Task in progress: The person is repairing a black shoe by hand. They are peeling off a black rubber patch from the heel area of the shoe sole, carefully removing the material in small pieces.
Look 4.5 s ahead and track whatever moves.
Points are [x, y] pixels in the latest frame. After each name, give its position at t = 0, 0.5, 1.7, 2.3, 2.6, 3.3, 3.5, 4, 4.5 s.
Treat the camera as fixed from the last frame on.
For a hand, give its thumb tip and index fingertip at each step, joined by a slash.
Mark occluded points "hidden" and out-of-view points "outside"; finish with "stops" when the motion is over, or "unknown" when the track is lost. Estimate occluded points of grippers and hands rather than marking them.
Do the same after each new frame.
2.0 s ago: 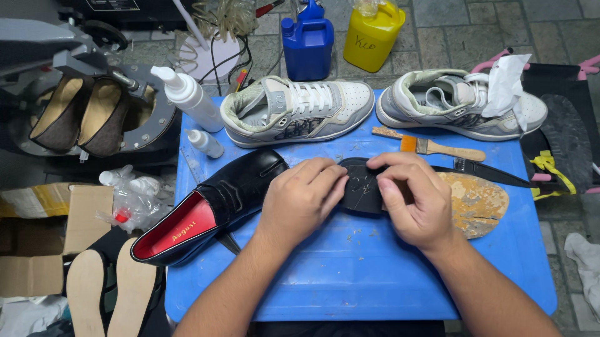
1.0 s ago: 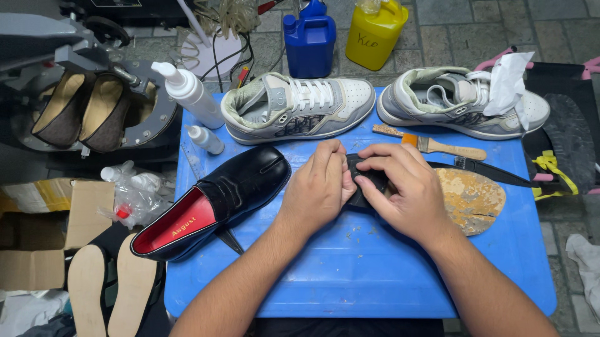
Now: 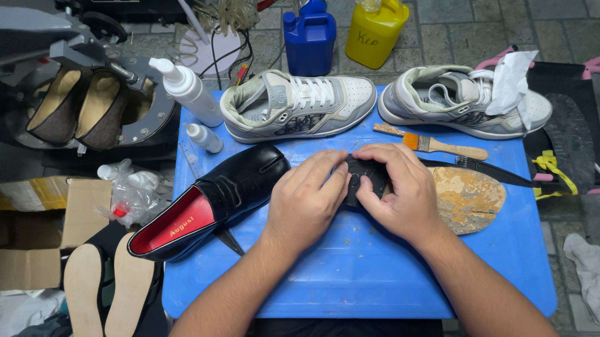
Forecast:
left hand: [348, 181]/[343, 166] [352, 175]/[343, 163] [351, 180]/[344, 160] [335, 162]/[327, 155] [346, 183]/[353, 163] [350, 175]/[348, 167] [344, 166]/[343, 162] [348, 177]/[341, 160] [347, 174]/[338, 162]
right hand: [363, 180]/[363, 155] [361, 180]/[363, 163] [354, 162]/[358, 162] [376, 156]/[374, 162] [384, 159]/[377, 172] [393, 172]/[385, 174] stops

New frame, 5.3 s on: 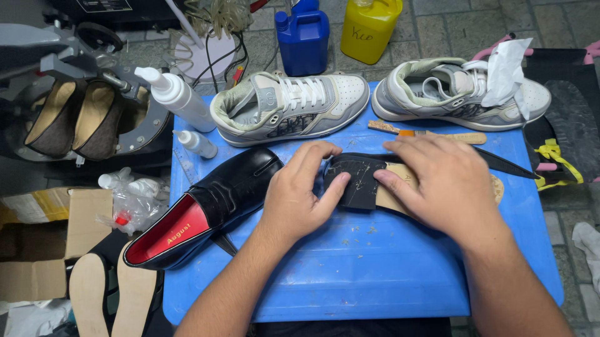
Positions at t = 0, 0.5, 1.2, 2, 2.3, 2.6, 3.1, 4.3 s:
black loafer with worn tan sole and black rubber heel: [412, 188] [406, 209] [399, 212] [397, 207] [403, 203] [405, 206] [413, 207] [410, 205]
left hand: [342, 178]/[333, 155] [348, 169]/[348, 156] [349, 179]/[343, 171] [354, 175]/[346, 163] [350, 172]/[344, 161] [359, 183]/[349, 165] [361, 175]/[351, 159] [354, 176]/[351, 153]
right hand: [381, 174]/[392, 146] [394, 190]/[399, 156] [384, 197]/[382, 161] [383, 192]/[371, 160] [377, 187]/[364, 163] [372, 182]/[362, 143] [382, 170]/[369, 154] [370, 167]/[372, 163]

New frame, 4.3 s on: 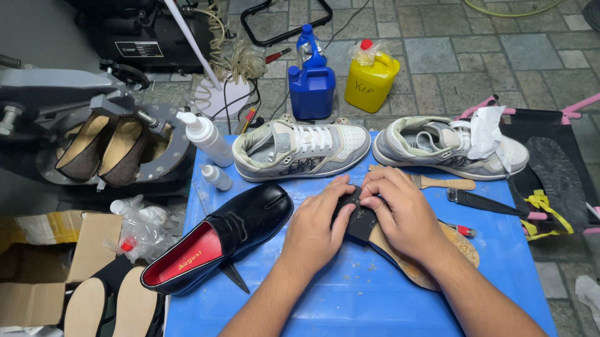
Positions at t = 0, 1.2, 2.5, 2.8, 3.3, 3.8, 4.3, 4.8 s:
left hand: [351, 208]/[349, 188] [354, 208]/[346, 203] [356, 204]/[356, 193] [359, 199]/[355, 190] [347, 212]/[352, 199] [352, 208]/[349, 200] [350, 208]/[347, 194] [345, 202]/[340, 191]
right hand: [366, 201]/[367, 198] [366, 200]/[368, 197] [366, 198]/[368, 196] [368, 195]/[372, 193] [395, 186]/[391, 193] [395, 189]/[393, 189] [373, 194]/[373, 190] [350, 208]/[350, 200]

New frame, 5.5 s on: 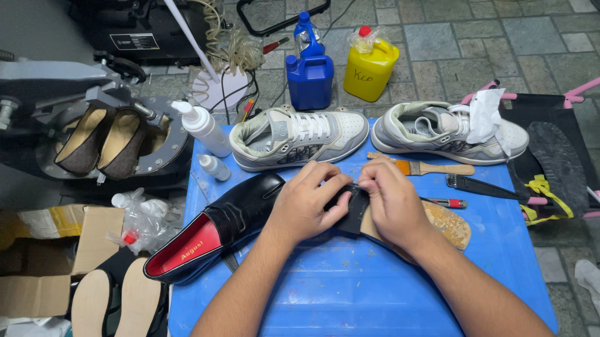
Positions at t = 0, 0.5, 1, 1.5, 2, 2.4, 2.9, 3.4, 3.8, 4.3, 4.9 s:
black loafer with worn tan sole and black rubber heel: [396, 223] [397, 221] [398, 219] [400, 217] [400, 212] [399, 214] [400, 213] [399, 222] [392, 235] stops
left hand: [347, 196]/[348, 182] [351, 198]/[352, 186] [359, 194]/[360, 188] [349, 201]/[355, 183] [347, 190]/[349, 174] [350, 192]/[359, 180] [347, 181]/[341, 173] [358, 208]/[340, 176] [355, 198]/[349, 184] [351, 196]/[346, 188] [341, 191]/[335, 183]
right hand: [365, 179]/[367, 179] [383, 176]/[379, 186] [390, 171]/[385, 180] [390, 177]/[386, 172] [376, 187]/[365, 174] [383, 184]/[371, 173] [382, 184]/[371, 177] [364, 201]/[362, 179] [361, 212]/[368, 184] [358, 215]/[363, 190] [368, 209]/[363, 187]

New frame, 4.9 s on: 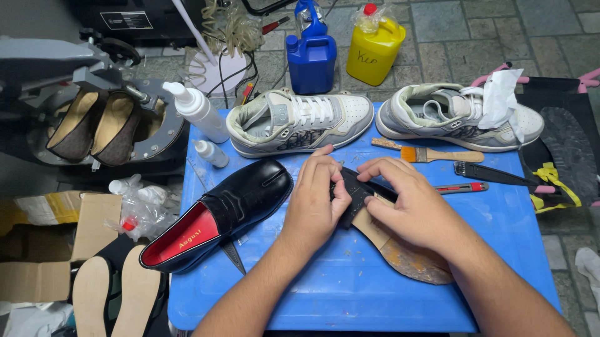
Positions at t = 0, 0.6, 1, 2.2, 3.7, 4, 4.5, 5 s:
black loafer with worn tan sole and black rubber heel: [394, 225] [392, 222] [401, 221] [401, 200] [399, 199] [396, 199] [398, 198] [396, 194]
left hand: [342, 183]/[336, 175] [333, 176]/[333, 173] [341, 210]/[351, 198] [343, 183]/[339, 179] [330, 175]/[332, 179] [305, 174]/[305, 173] [335, 195]/[340, 179] [343, 186]/[339, 182]
right hand: [370, 202]/[365, 179] [367, 196]/[363, 180] [369, 207]/[368, 194] [364, 183]/[357, 179] [364, 188]/[356, 185] [364, 185]/[359, 184] [365, 183]/[360, 176] [369, 178]/[365, 173]

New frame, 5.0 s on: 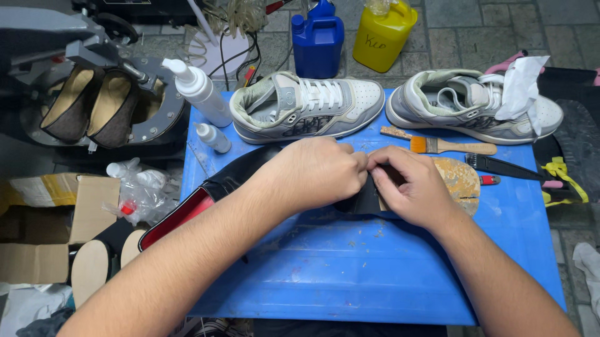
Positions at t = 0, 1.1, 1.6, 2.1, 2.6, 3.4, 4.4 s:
black loafer with worn tan sole and black rubber heel: [403, 187] [401, 189] [400, 191] [403, 191] [401, 193] [409, 200] [405, 221]
left hand: [348, 178]/[344, 173] [341, 180]/[341, 171] [338, 173]/[339, 167] [339, 174]/[340, 171] [310, 150]/[310, 143] [346, 172]/[340, 166] [349, 240]/[365, 186]
right hand: [376, 170]/[371, 164] [370, 173]/[364, 164] [370, 176]/[364, 168] [371, 174]/[366, 167] [370, 175]/[366, 169] [374, 177]/[369, 160] outside

